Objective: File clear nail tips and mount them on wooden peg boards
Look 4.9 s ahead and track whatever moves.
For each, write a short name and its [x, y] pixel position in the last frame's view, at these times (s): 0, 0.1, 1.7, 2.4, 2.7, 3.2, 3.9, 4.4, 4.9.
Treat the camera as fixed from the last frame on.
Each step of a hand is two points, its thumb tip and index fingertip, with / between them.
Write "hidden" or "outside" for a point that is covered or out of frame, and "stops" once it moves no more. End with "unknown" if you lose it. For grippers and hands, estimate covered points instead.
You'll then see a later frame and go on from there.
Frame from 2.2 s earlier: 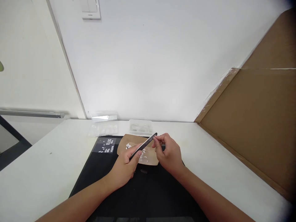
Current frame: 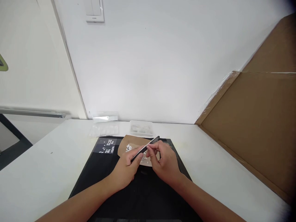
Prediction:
clear nail tip: [148, 146] [147, 147] [145, 148] [152, 141] [146, 147] [148, 145] [145, 148] [145, 147] [149, 143]

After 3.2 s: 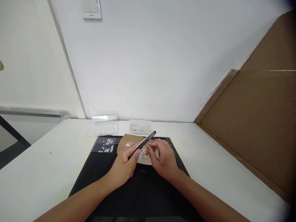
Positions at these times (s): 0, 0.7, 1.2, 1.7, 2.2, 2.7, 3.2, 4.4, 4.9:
clear nail tip: [147, 144] [144, 146] [144, 145] [148, 142] [153, 137] [151, 139] [150, 140] [151, 139] [147, 143]
right hand: [148, 146]/[148, 149] [147, 148]/[147, 150] [146, 148]/[147, 150] [149, 144]/[149, 146] [153, 140]/[153, 141] [152, 141]/[152, 143] [152, 142]/[151, 144] [152, 141]/[152, 144] [149, 146]/[149, 149]

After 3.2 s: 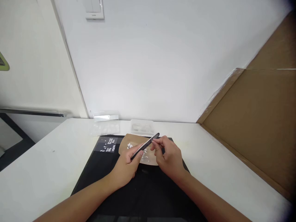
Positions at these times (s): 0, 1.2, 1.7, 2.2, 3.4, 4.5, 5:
clear nail tip: [153, 140] [153, 140] [149, 144] [147, 146] [147, 145] [153, 140] [149, 145]
right hand: [154, 143]/[153, 144] [154, 142]/[155, 144] [151, 146]/[151, 149] [149, 148]/[149, 150] [149, 147]/[150, 151] [154, 142]/[154, 144] [151, 146]/[152, 149]

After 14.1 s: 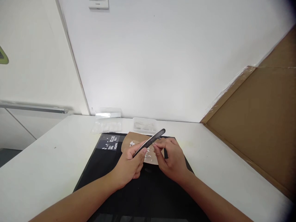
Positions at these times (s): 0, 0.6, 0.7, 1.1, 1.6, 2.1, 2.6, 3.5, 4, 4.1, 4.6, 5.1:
clear nail tip: [153, 144] [156, 141] [157, 139] [157, 140] [156, 140] [156, 140] [155, 142] [155, 142] [156, 141] stops
right hand: [155, 146]/[155, 149] [156, 144]/[158, 147] [158, 142]/[160, 145] [157, 142]/[159, 145] [157, 143]/[158, 145] [157, 143]/[158, 145] [155, 144]/[157, 147] [155, 144]/[157, 147] [156, 143]/[158, 146] stops

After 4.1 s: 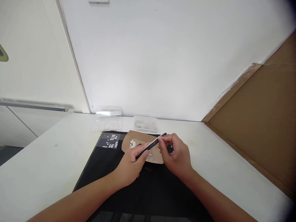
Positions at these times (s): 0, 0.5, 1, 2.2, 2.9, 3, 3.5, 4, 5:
clear nail tip: [160, 138] [158, 139] [159, 138] [156, 140] [152, 146] [154, 143] [157, 140] [158, 138] [158, 138]
right hand: [159, 140]/[161, 142] [158, 141]/[160, 144] [159, 141]/[160, 143] [156, 143]/[158, 145] [153, 147]/[155, 149] [155, 145]/[157, 148] [157, 143]/[158, 145] [158, 141]/[160, 143] [159, 140]/[161, 143]

